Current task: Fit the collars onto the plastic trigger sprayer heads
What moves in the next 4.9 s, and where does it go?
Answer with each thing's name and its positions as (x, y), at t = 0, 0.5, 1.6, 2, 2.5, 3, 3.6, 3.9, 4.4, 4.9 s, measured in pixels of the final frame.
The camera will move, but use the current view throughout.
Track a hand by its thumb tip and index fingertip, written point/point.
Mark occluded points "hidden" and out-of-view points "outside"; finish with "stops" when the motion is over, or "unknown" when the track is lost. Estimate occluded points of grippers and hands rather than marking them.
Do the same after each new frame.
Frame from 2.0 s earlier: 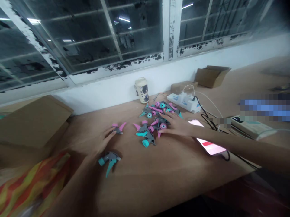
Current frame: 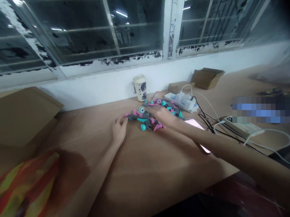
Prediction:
pink and grey trigger sprayer head: (131, 117) (133, 119) (133, 126) (131, 141) (149, 150) (148, 156) (148, 154) (148, 154) (150, 147) (153, 136)
left hand: (128, 118)/(124, 115) (137, 119)/(133, 115) (134, 126)/(135, 122) (132, 144)/(129, 139) (143, 153)/(142, 149) (146, 158)/(142, 153) (146, 155)/(142, 151) (146, 155)/(142, 152) (146, 151)/(146, 154) (137, 139)/(139, 140)
right hand: (150, 116)/(142, 109) (158, 132)/(158, 114) (152, 123)/(148, 121) (141, 151)/(137, 131) (147, 155)/(141, 146) (146, 162)/(144, 157) (145, 159)/(143, 154) (145, 158)/(143, 155) (149, 152)/(147, 150) (151, 143)/(151, 135)

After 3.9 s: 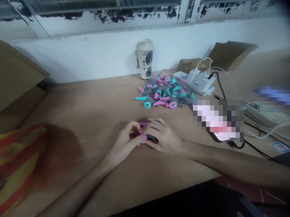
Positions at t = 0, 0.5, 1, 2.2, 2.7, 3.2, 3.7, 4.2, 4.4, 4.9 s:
pink and grey trigger sprayer head: (148, 136) (149, 129) (155, 116) (152, 124) (152, 125) (152, 121) (142, 120) (95, 103) (98, 104) (95, 103)
left hand: (145, 136)/(141, 133) (145, 132)/(146, 135) (136, 118)/(137, 120) (148, 129)/(149, 127) (149, 130)/(148, 130) (147, 126)/(150, 126) (142, 122)/(136, 115) (96, 105)/(90, 103) (111, 108)/(104, 102) (147, 109)/(147, 103)
right hand: (144, 140)/(142, 137) (149, 134)/(146, 132) (153, 123)/(153, 114) (150, 132)/(150, 122) (151, 130)/(149, 125) (151, 127)/(152, 121) (147, 135)/(146, 116) (151, 123)/(153, 111) (151, 123)/(153, 113) (153, 121)/(153, 113)

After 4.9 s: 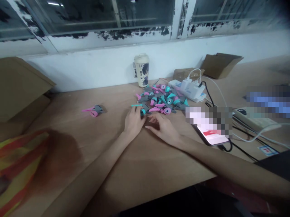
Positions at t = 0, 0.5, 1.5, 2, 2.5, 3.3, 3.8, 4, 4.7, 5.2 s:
teal and grey trigger sprayer head: (142, 109) (147, 129) (148, 132) (147, 129) (147, 127) (150, 120) (146, 115) (146, 116) (146, 116) (150, 116)
left hand: (143, 116)/(143, 110) (146, 131)/(144, 131) (145, 137)/(142, 132) (145, 134)/(142, 129) (143, 132)/(141, 127) (136, 125)/(138, 127) (140, 128)/(141, 130) (142, 128)/(143, 130) (145, 129)/(146, 127) (145, 129)/(146, 130)
right hand: (148, 127)/(148, 119) (144, 138)/(142, 129) (143, 141)/(143, 135) (144, 135)/(141, 130) (148, 131)/(141, 125) (148, 128)/(146, 122) (147, 129)/(145, 120) (146, 130)/(145, 122) (147, 130)/(145, 125) (149, 128)/(148, 126)

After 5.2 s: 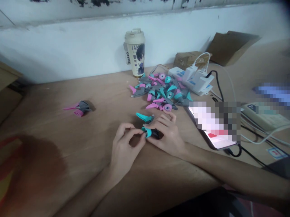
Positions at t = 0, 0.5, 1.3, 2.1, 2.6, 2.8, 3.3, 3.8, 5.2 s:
teal and grey trigger sprayer head: (148, 129) (151, 124) (146, 133) (134, 126) (101, 114) (90, 110) stops
pink and grey trigger sprayer head: (168, 107) (168, 107) (168, 107) (168, 107) (168, 107) (168, 107) (169, 105) (138, 131) (149, 127)
left hand: (142, 134)/(143, 135) (144, 138)/(149, 134) (147, 139)/(141, 132) (133, 129)/(125, 121) unknown
right hand: (147, 133)/(146, 131) (148, 132)/(148, 128) (146, 136)/(146, 133) (141, 141)/(142, 122) (140, 141)/(143, 132) (141, 142)/(142, 138) (143, 143)/(143, 144) (141, 144)/(140, 124) (147, 130)/(141, 125)

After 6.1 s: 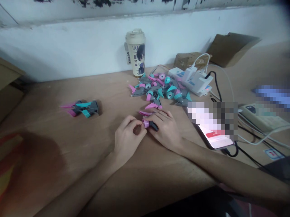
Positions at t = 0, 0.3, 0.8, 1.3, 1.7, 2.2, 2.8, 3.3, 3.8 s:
pink and grey trigger sprayer head: (149, 123) (151, 118) (149, 123) (149, 123) (149, 124) (150, 124) (152, 123) (133, 116) (88, 110)
left hand: (142, 126)/(143, 128) (132, 118)/(134, 120) (141, 127)/(142, 129) (143, 125)/(141, 123) (143, 127)/(144, 124) (144, 128)/(145, 126) (145, 125)/(148, 124) (130, 121)/(129, 110) (92, 115)/(87, 109)
right hand: (150, 125)/(144, 122) (150, 123)/(149, 115) (149, 127)/(144, 121) (148, 126)/(144, 121) (149, 127)/(146, 123) (150, 127)/(146, 124) (148, 127)/(149, 124) (141, 136)/(144, 116) (138, 140)/(143, 130)

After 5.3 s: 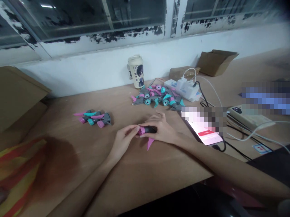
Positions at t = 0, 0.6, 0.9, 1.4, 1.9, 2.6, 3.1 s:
pink and grey trigger sprayer head: (149, 132) (148, 138) (147, 140) (147, 139) (148, 135) (147, 130) (147, 131)
left hand: (139, 129)/(141, 128) (140, 137)/(136, 132) (140, 140)/(137, 133) (142, 137)/(140, 134) (140, 136)/(141, 134) (136, 128)/(138, 130) (137, 130)/(139, 133)
right hand: (141, 137)/(140, 127) (140, 141)/(136, 131) (139, 145)/(136, 136) (141, 139)/(140, 137) (142, 136)/(140, 131) (142, 134)/(140, 125) (141, 136)/(139, 126)

